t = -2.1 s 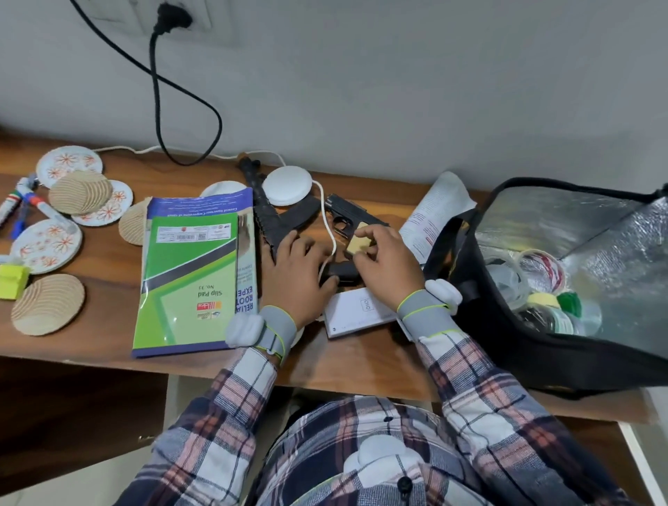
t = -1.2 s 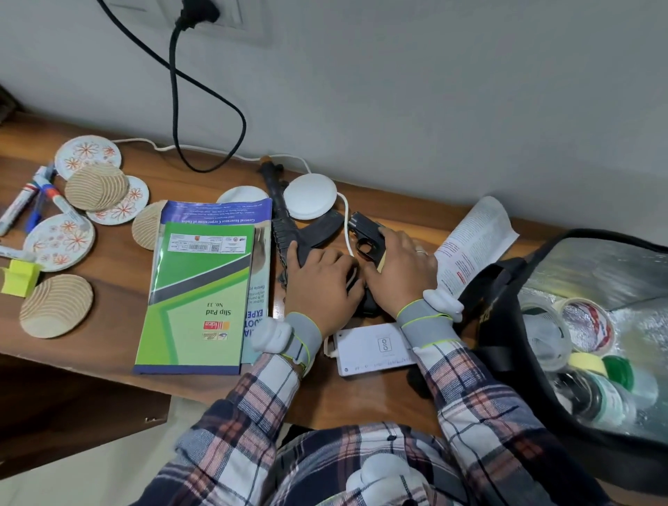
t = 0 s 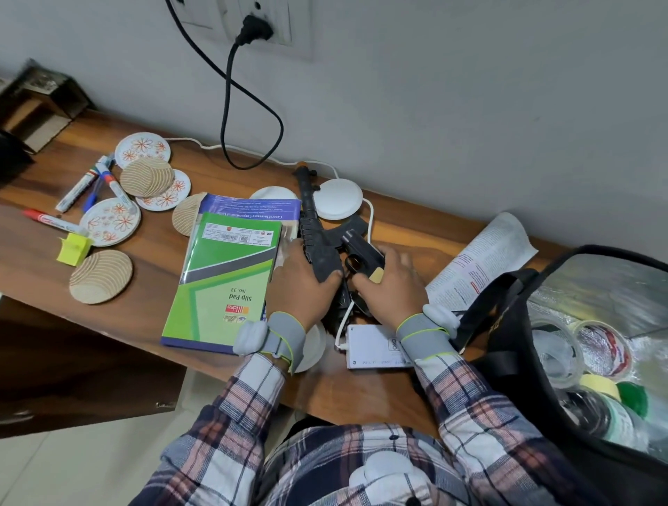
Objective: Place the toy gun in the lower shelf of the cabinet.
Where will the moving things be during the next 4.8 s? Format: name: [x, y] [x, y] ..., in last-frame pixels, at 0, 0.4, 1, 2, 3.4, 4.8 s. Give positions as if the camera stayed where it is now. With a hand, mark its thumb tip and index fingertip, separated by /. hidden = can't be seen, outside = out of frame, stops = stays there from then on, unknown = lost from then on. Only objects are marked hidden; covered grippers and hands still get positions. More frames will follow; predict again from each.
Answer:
black toy rifle with orange tip: [318, 248] [321, 242] [299, 216] [224, 360] outside [337, 460]
black and tan toy pistol: [368, 262] [370, 259] [366, 260] [320, 329] outside [350, 485]
left hand: [338, 270]/[306, 243] [336, 269]/[303, 240] [309, 255]/[287, 208] [269, 445]/[203, 397] outside [325, 492]/[331, 460]
right hand: [358, 273]/[376, 248] [361, 268]/[375, 248] [357, 279]/[375, 252] [315, 391]/[341, 335] outside [340, 499]/[372, 495]

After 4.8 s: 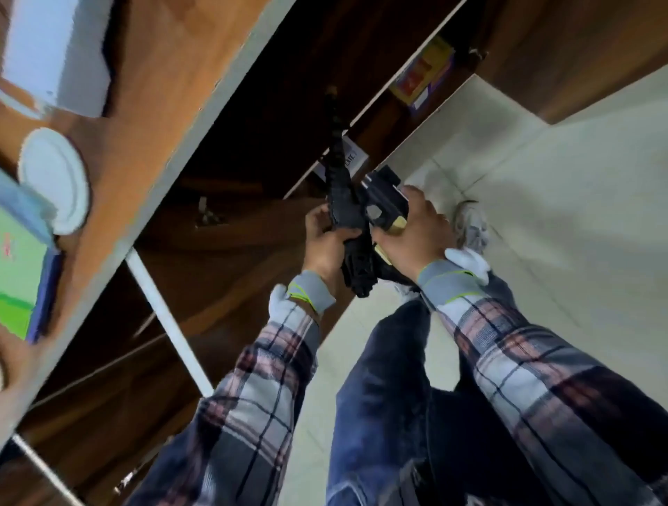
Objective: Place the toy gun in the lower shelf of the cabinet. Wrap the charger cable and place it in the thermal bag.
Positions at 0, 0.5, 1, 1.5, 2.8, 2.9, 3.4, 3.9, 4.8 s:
black toy rifle with orange tip: [345, 209] [326, 168] [294, 150] [293, 129] hidden hidden hidden hidden hidden
black and tan toy pistol: [388, 207] [360, 161] [335, 128] [319, 128] [281, 109] [281, 109] [281, 109] [281, 109] hidden
left hand: [357, 237]/[338, 215] [328, 174]/[302, 158] [277, 145]/[277, 162] [308, 168]/[281, 135] [364, 206]/[356, 183] [371, 224]/[367, 204] [370, 309]/[370, 286] [259, 426]/[239, 393] outside
right hand: [375, 225]/[405, 186] [346, 163]/[375, 138] [327, 125]/[360, 106] [333, 111]/[346, 95] [357, 193]/[357, 187] [365, 213]/[368, 207] [366, 291]/[371, 293] [240, 393]/[248, 386] outside

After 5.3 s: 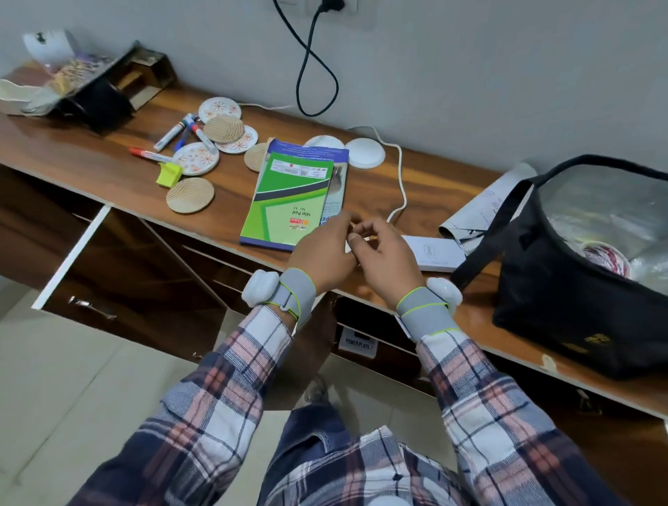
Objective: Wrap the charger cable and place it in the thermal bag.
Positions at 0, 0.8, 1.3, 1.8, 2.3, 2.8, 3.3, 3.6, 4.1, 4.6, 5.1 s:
white charger power strip with cable: [433, 254] [433, 254] [433, 254] [433, 254] [433, 254] [433, 254] [433, 254] [433, 254] [411, 252] [415, 230] [373, 155]
left hand: [353, 243]/[360, 219] [331, 147]/[328, 133] [315, 136]/[304, 133] [298, 119]/[294, 120] [327, 112]/[320, 117] [362, 126]/[358, 146] [390, 167]/[373, 134] [398, 211]/[397, 206] [394, 227]/[389, 231] [391, 187]/[396, 177] [386, 135]/[394, 103]
right hand: [349, 232]/[350, 233] [333, 144]/[335, 143] [319, 130]/[318, 128] [314, 142]/[312, 137] [321, 140]/[327, 137] [357, 148]/[356, 124] [397, 181]/[396, 167] [406, 214]/[406, 214] [402, 263]/[403, 234] [407, 250]/[419, 210] [357, 172]/[375, 135]

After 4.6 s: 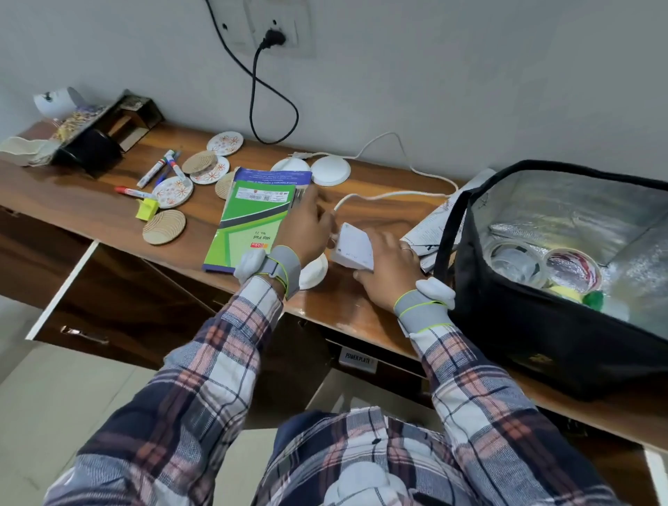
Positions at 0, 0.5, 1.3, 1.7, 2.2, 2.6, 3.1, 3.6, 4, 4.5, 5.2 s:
white charger power strip with cable: [359, 249] [293, 185] [283, 62] [273, 22] [296, 60] [289, 73] [282, 44] [270, 28] outside [313, 29] [292, 56]
left hand: [327, 209]/[332, 200] [297, 165]/[306, 134] [306, 155]/[320, 152] [282, 113]/[279, 124] [254, 18]/[247, 11] outside outside [254, 56]/[250, 53] [282, 36]/[285, 80] outside outside
right hand: [353, 269]/[365, 228] [266, 204]/[284, 167] [238, 101]/[272, 34] [276, 63]/outside [312, 84]/[298, 21] [306, 94]/[298, 42] [267, 80]/outside [242, 57]/outside [279, 5]/outside [322, 53]/[337, 4] [301, 84]/[301, 25]

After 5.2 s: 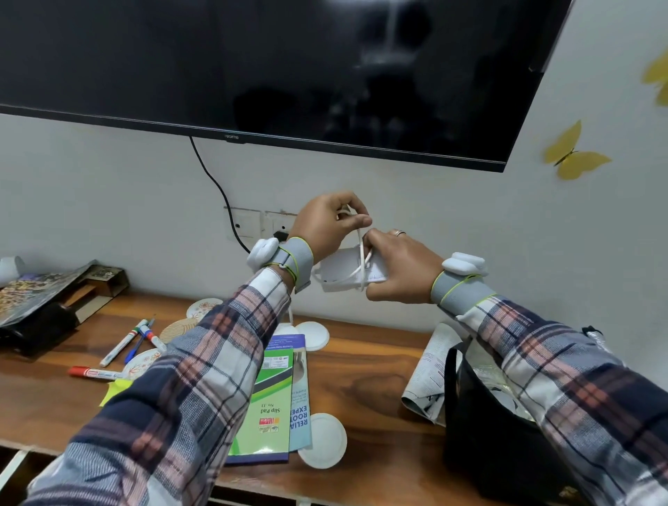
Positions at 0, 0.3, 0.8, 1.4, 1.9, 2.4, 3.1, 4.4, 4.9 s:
white charger power strip with cable: [352, 268] [353, 267] [344, 228] [360, 233] [358, 265] [340, 275] [302, 242] [261, 218] [237, 146]
left hand: [369, 219]/[361, 220] [358, 222]/[353, 225] [337, 262]/[343, 257] [364, 265]/[356, 277] [353, 231]/[352, 231] [333, 241]/[335, 239] [305, 266]/[315, 264] [257, 172]/[269, 181] [253, 158]/[253, 146]
right hand: [368, 289]/[368, 256] [367, 289]/[368, 258] [352, 252]/[364, 227] [377, 251]/[376, 230] [379, 277]/[374, 253] [360, 290]/[358, 262] [312, 261]/[324, 237] [303, 230]/[286, 199] [272, 164]/[259, 135]

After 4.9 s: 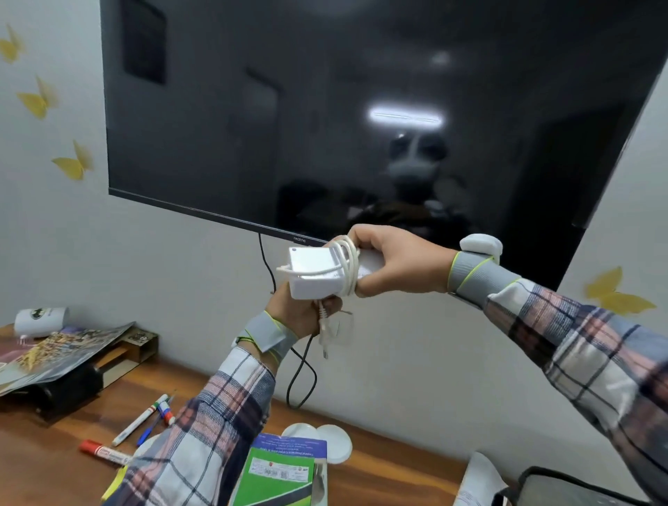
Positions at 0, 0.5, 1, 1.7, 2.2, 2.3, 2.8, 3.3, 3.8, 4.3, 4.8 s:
white charger power strip with cable: [332, 271] [335, 249] [360, 267] [420, 350] [525, 464] [540, 475] outside outside outside stops
left hand: [328, 271]/[336, 265] [326, 273]/[337, 271] [357, 277]/[365, 284] [413, 343]/[432, 348] [514, 460]/[524, 470] [535, 474]/[542, 486] outside outside outside outside outside
right hand: [358, 290]/[350, 263] [348, 274]/[357, 250] [368, 297]/[382, 274] [424, 377]/[451, 350] [529, 484]/[557, 463] [554, 496]/[579, 477] outside outside outside outside outside

